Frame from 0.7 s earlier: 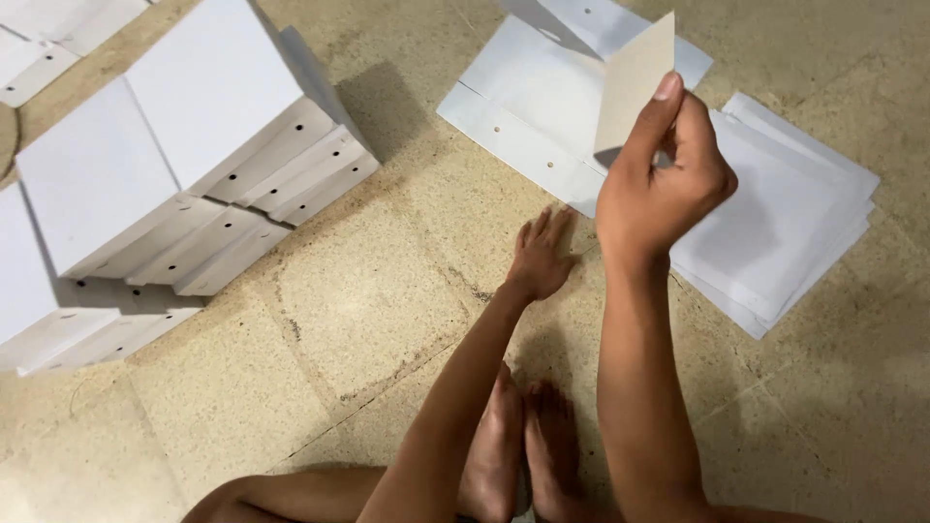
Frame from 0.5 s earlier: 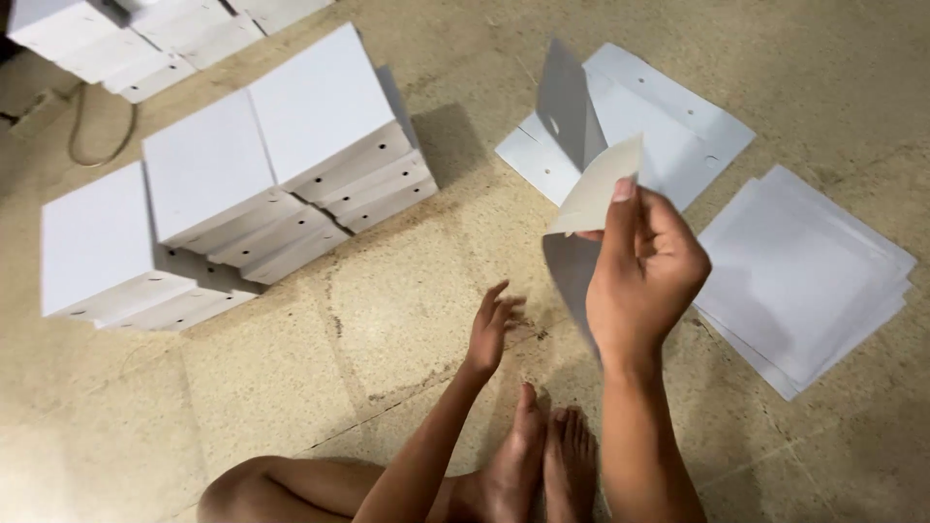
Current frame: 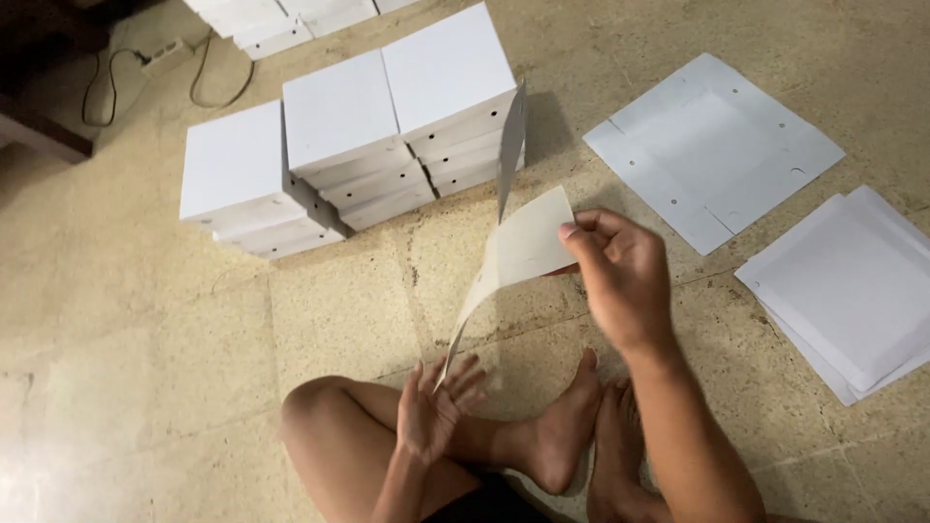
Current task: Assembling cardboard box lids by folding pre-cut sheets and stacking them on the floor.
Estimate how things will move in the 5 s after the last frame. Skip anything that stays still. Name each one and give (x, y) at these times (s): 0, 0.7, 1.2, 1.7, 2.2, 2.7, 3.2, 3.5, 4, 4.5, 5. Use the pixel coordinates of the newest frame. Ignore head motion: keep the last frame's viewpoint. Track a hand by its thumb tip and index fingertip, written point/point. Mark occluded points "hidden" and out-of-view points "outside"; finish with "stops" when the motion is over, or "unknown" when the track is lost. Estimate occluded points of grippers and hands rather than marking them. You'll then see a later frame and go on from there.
pre-cut grey and white cardboard sheet: (491, 254) (491, 281) (492, 286) (488, 287) (485, 288) stops
left hand: (418, 364)/(453, 350) (492, 338)/(481, 305) (496, 340)/(484, 307) (496, 342)/(485, 308) (519, 350)/(517, 317) (521, 353)/(516, 319) (517, 351)/(506, 312) stops
right hand: (565, 236)/(561, 249) (569, 310)/(593, 311) (568, 298)/(583, 293) (539, 322)/(529, 291) (535, 323)/(522, 297) (524, 285)/(510, 255) (516, 304)/(508, 274) (497, 281)/(499, 251) (499, 292)/(497, 264) (497, 271)/(490, 244) (504, 298)/(501, 270)

